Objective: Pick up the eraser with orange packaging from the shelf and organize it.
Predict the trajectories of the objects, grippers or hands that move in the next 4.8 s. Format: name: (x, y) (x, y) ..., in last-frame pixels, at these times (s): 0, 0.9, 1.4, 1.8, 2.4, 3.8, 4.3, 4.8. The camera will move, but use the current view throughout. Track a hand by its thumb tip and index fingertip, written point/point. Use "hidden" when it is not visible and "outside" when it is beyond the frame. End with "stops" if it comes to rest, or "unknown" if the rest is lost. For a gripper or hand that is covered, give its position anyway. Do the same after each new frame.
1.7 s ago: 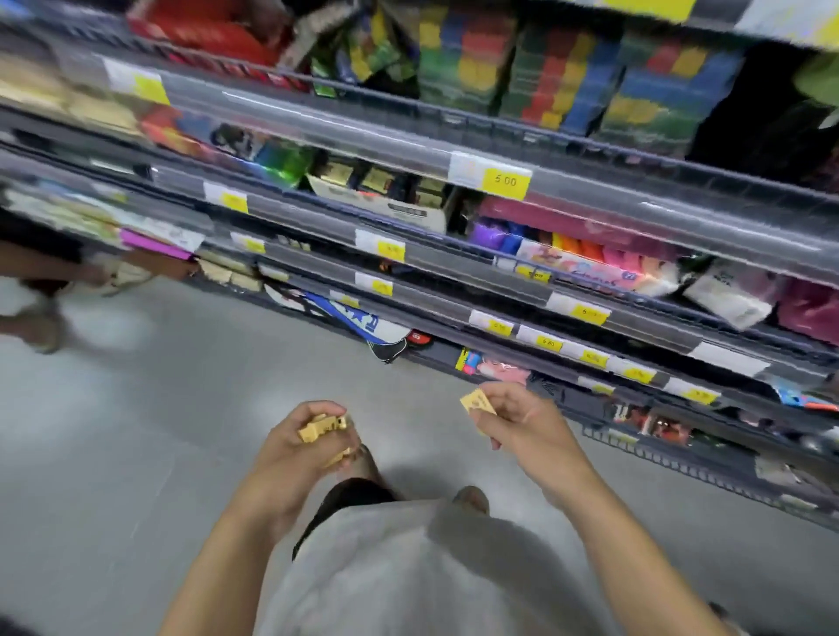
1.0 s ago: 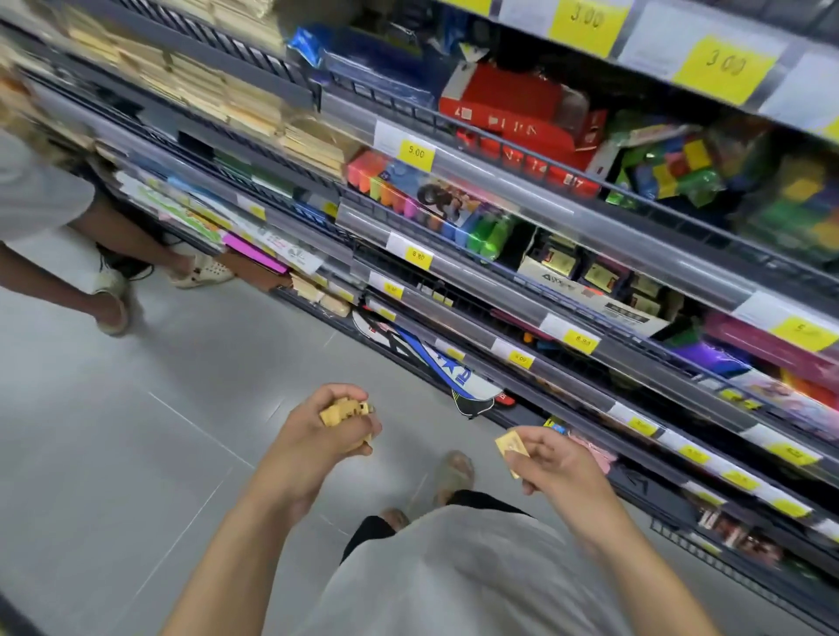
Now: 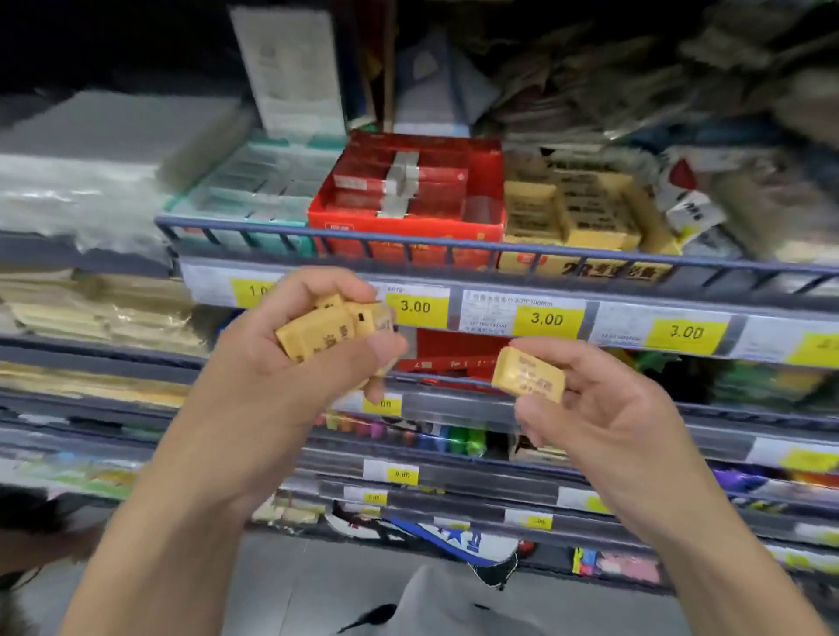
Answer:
bunch of orange erasers: (333, 328) (374, 147) (393, 137) (409, 144) (416, 149) (423, 136) (418, 138) (422, 131)
orange 2B eraser: (528, 376) (535, 186) (529, 182) (537, 172) hidden hidden hidden hidden
orange 2B eraser: hidden hidden hidden hidden (487, 151) (684, 144) (624, 187) (623, 195)
left hand: (399, 345)/(368, 296) (434, 165)/(420, 117) (451, 158)/(442, 109) (469, 163)/(457, 112) (485, 140)/(474, 132) (493, 155)/(489, 102) (487, 158)/(483, 108) (495, 152)/(488, 101)
right hand: (518, 405)/(514, 349) (524, 196)/(519, 166) (525, 190)/(530, 200) (519, 161)/(515, 143) (483, 195)/(482, 103) (677, 159)/(659, 130) (620, 171)/(615, 158) (626, 186)/(605, 178)

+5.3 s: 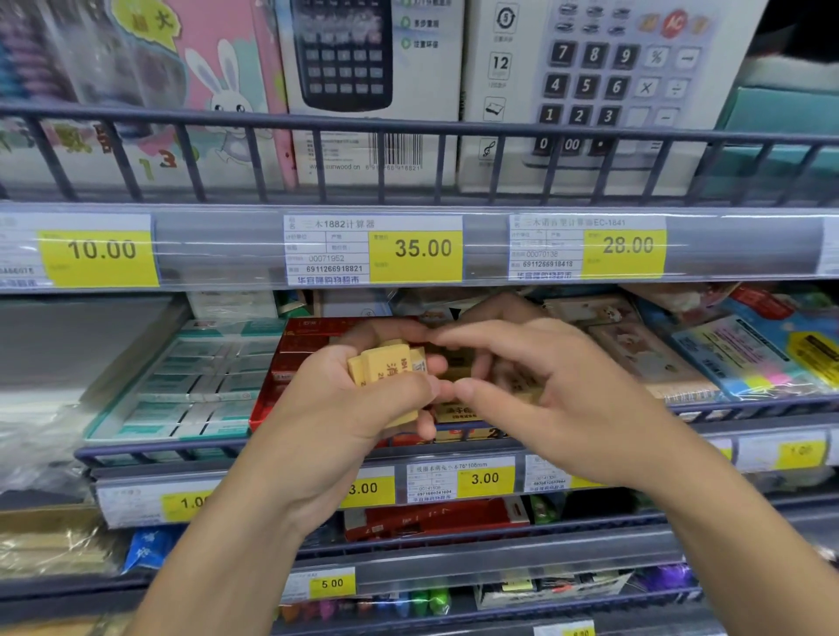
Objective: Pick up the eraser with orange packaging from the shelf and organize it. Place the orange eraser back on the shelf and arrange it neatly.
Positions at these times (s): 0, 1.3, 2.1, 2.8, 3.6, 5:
bunch of orange erasers: (387, 368) (381, 360) (362, 356) (365, 361) (367, 362) (335, 374)
orange 2B eraser: hidden (460, 367) (520, 361) (515, 409) (527, 402) (527, 402)
orange 2B eraser: hidden hidden hidden hidden (418, 382) (455, 375)
left hand: (439, 394)/(441, 362) (443, 378)/(435, 339) (424, 364)/(414, 334) (428, 365)/(416, 336) (424, 315)/(442, 385) (377, 352)/(376, 350)
right hand: (456, 384)/(426, 339) (484, 379)/(473, 339) (517, 359)/(505, 337) (505, 394)/(491, 396) (412, 409)/(403, 325) (458, 381)/(443, 355)

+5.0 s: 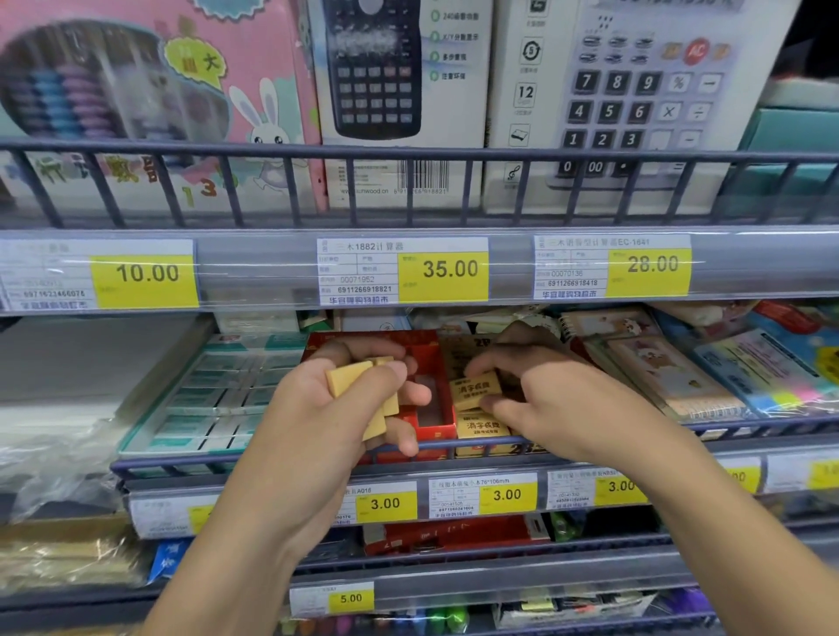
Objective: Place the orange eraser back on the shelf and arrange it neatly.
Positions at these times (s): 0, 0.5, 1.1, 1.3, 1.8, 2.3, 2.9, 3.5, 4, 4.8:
bunch of orange erasers: (361, 389) (379, 390) (385, 396) (381, 398) (392, 395) (405, 387) (417, 402) (436, 386) (447, 391) hidden
orange 2B eraser: hidden hidden (445, 385) (449, 388) (469, 379) (497, 386) (562, 383) (568, 391) hidden hidden
left hand: (402, 369)/(400, 366) (411, 361)/(416, 356) (431, 362)/(457, 370) (437, 383)/(444, 375) (470, 387)/(458, 370) (461, 361)/(468, 380) (427, 380)/(429, 391) (441, 359)/(456, 370) (465, 356)/(487, 377) (466, 369)/(462, 382)
right hand: (478, 396)/(462, 369) (476, 404)/(457, 370) (443, 418)/(440, 352) (455, 420)/(452, 352) (471, 420)/(488, 357) (515, 417)/(507, 381) (549, 400)/(561, 389) (551, 398)/(545, 384) (478, 445)/(475, 350) (473, 403)/(469, 343)

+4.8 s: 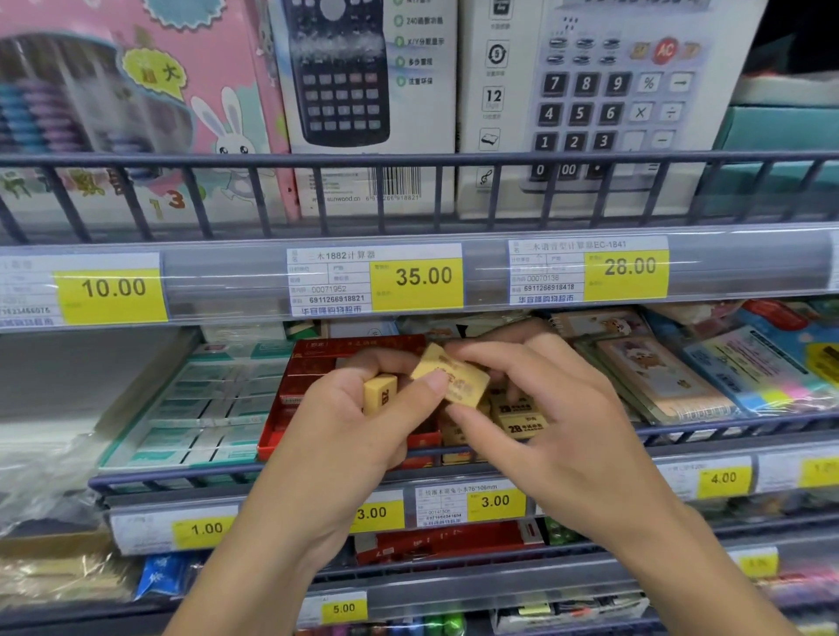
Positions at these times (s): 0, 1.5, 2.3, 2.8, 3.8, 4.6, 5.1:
orange 2B eraser: (380, 393) (448, 393) (494, 378) (589, 396) (559, 419) hidden hidden
left hand: (446, 377)/(444, 389) (461, 378)/(443, 357) (492, 403)/(472, 354) (538, 434)/(537, 392) (538, 454)/(532, 421) (491, 421)/(493, 396) (494, 420)/(501, 387)
right hand: (454, 411)/(449, 350) (458, 439)/(438, 353) (513, 408)/(502, 353) (598, 405)/(602, 404) (568, 410)/(544, 432) (536, 395)/(511, 366) (533, 418)/(508, 365)

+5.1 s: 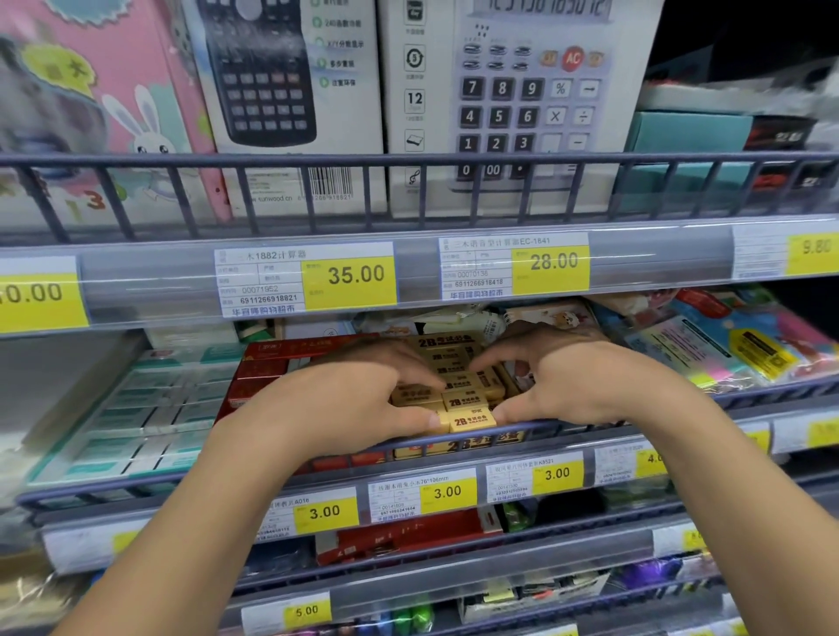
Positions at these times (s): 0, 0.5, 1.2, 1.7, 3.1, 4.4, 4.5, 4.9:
left hand: (444, 413)/(452, 381) (456, 413)/(462, 389) (455, 407)/(457, 381) (452, 411)/(454, 386) (287, 412)/(299, 362) (269, 395)/(286, 354) (268, 394)/(286, 356) (183, 391)/(209, 342)
right hand: (483, 409)/(460, 360) (479, 404)/(464, 357) (500, 361)/(491, 363) (492, 361)/(485, 375) (363, 382)/(351, 350) (265, 407)/(328, 380) (264, 417)/(333, 382) (276, 366)/(311, 330)

